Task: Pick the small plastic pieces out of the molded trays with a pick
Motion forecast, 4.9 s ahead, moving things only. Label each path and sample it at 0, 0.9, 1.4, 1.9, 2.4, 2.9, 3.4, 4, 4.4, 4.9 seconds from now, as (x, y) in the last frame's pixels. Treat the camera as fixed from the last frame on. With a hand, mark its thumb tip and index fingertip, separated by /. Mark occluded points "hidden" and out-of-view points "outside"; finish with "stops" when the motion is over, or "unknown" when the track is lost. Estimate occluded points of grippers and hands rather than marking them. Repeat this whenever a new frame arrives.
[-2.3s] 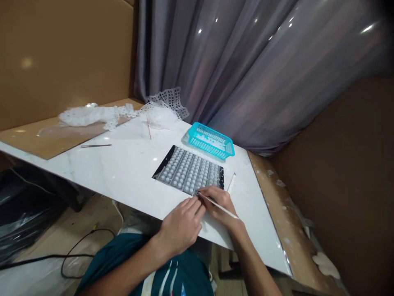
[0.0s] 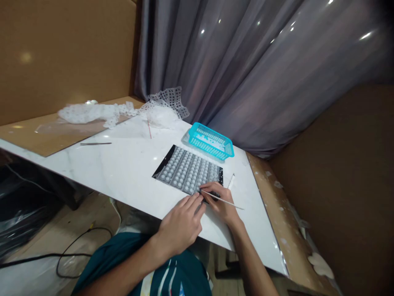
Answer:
thin white pick tool: (222, 200) (226, 190) (222, 197) (221, 198) (222, 193) (228, 190) (226, 194) (222, 194) (225, 193) (219, 197)
right hand: (204, 192)/(202, 193) (209, 184)/(207, 186) (206, 192)/(205, 193) (206, 193)/(204, 194) (206, 188)/(204, 188) (212, 189)/(212, 190) (211, 190)/(209, 191) (207, 186)/(206, 188) (208, 186)/(207, 188) (205, 187)/(203, 190)

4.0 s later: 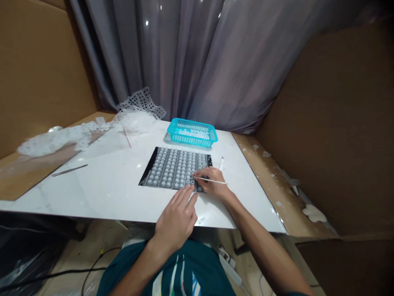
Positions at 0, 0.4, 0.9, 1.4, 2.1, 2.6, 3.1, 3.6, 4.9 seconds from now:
thin white pick tool: (211, 180) (211, 178) (208, 184) (211, 173) (208, 176) (204, 180) (214, 167) (212, 174) (214, 176)
right hand: (195, 177)/(194, 180) (194, 177)/(194, 179) (192, 179)/(191, 182) (193, 170)/(194, 172) (191, 174)/(192, 177) (192, 173)/(189, 176) (198, 164)/(198, 167) (196, 174)/(195, 175) (199, 169)/(198, 173)

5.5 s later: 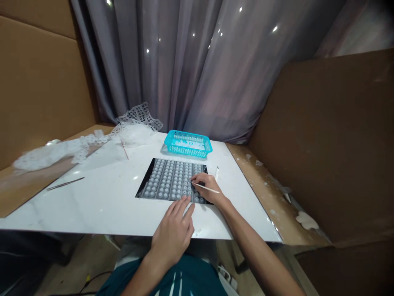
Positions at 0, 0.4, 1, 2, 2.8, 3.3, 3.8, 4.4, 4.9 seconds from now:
thin white pick tool: (206, 187) (205, 182) (204, 175) (193, 188) (206, 171) (205, 174) (204, 177) (202, 180) (204, 175)

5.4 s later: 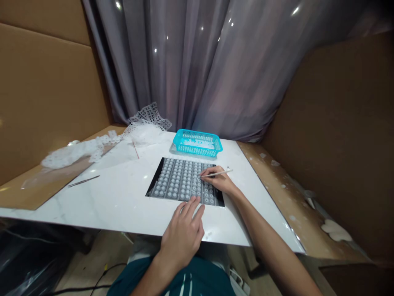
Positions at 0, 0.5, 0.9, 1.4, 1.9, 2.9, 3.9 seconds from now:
thin white pick tool: (217, 173) (211, 182) (214, 175) (218, 172) (213, 177) (211, 168) (211, 177)

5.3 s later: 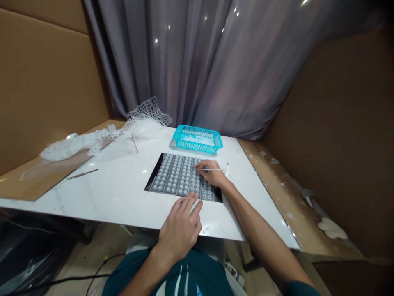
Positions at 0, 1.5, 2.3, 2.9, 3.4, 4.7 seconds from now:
thin white pick tool: (209, 169) (209, 167) (212, 164) (210, 168) (217, 162) (216, 161)
right hand: (198, 170)/(197, 172) (198, 166)/(197, 168) (198, 169)/(200, 170) (197, 167)/(196, 169) (203, 165)/(204, 166) (203, 161)/(203, 164)

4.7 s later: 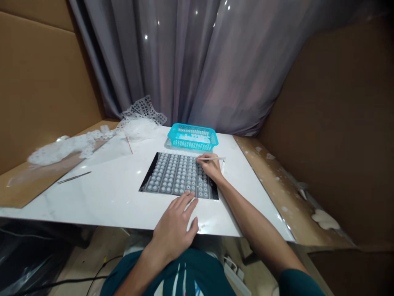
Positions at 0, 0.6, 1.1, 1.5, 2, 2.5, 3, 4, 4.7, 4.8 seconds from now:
thin white pick tool: (211, 159) (209, 163) (203, 164) (205, 157) (207, 156) (203, 160) (196, 163) (208, 159) (209, 154) (206, 155)

